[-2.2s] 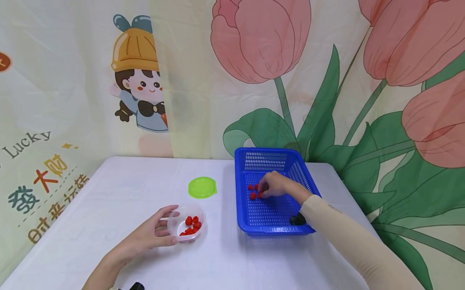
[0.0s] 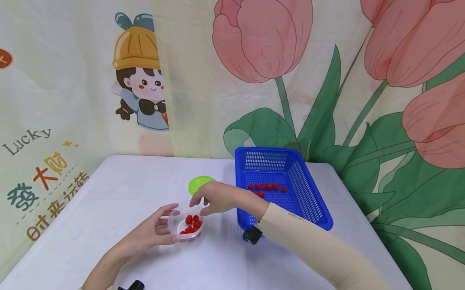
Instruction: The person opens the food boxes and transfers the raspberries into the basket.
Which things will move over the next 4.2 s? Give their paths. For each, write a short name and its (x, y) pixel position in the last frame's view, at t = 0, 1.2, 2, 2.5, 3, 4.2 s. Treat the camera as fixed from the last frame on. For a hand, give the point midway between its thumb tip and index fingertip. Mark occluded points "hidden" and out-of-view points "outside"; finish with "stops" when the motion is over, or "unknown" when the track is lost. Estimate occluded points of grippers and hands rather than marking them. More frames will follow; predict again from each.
red raspberry: (189, 219) (189, 219) (189, 221) (189, 222) (189, 219) (251, 172)
right hand: (185, 210) (179, 216) (179, 219) (178, 217) (179, 215) (240, 171)

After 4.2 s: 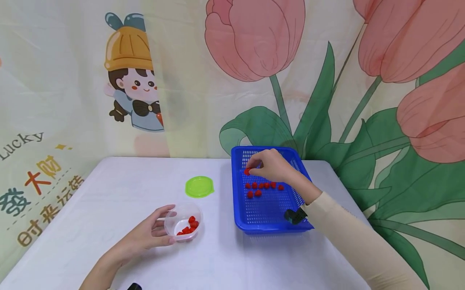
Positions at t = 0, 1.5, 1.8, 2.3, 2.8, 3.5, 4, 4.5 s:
red raspberry: (247, 172) (263, 184) (265, 189) stops
right hand: (236, 171) (253, 182) (254, 187) (254, 189) (253, 188) (247, 180) (231, 182) (196, 194)

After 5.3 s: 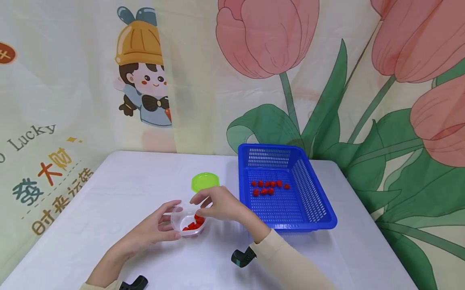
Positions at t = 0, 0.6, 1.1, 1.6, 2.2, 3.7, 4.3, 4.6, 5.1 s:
red raspberry: (192, 226) (192, 226) (192, 226) (192, 226) (191, 226) (190, 225) (189, 214) (191, 213) (225, 201)
right hand: (183, 208) (180, 216) (179, 218) (179, 220) (179, 223) (177, 223) (176, 215) (179, 211) (213, 200)

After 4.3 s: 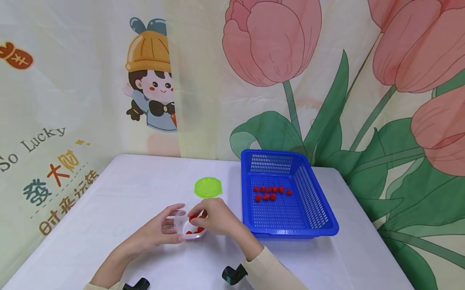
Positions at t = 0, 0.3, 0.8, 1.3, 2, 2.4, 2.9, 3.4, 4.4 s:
red raspberry: (193, 217) (195, 216) (228, 205) (268, 192) (278, 177) (278, 182) (278, 190) (279, 194) (280, 197)
right hand: (180, 218) (183, 214) (217, 204) (256, 190) (266, 175) (266, 180) (266, 187) (267, 190) (268, 191)

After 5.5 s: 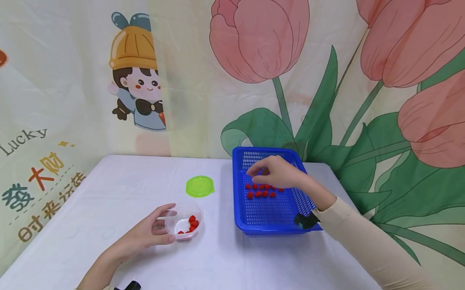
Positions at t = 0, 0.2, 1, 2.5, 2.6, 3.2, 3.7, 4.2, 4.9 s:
red raspberry: (181, 233) (181, 233) (181, 233) (181, 233) (181, 233) (180, 232) (179, 232) (180, 231) (192, 221)
right hand: (238, 178) (230, 180) (193, 198) (171, 226) (171, 226) (169, 230) (170, 232) (169, 230) (182, 220)

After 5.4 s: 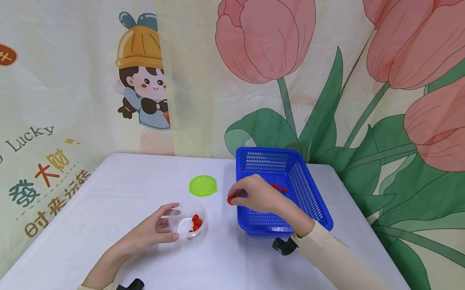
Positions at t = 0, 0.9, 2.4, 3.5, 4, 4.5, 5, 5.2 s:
red raspberry: (230, 200) (276, 180) (281, 193) stops
right hand: (218, 200) (262, 179) (268, 191) (270, 186) (258, 179) (233, 178) (213, 186) (206, 190)

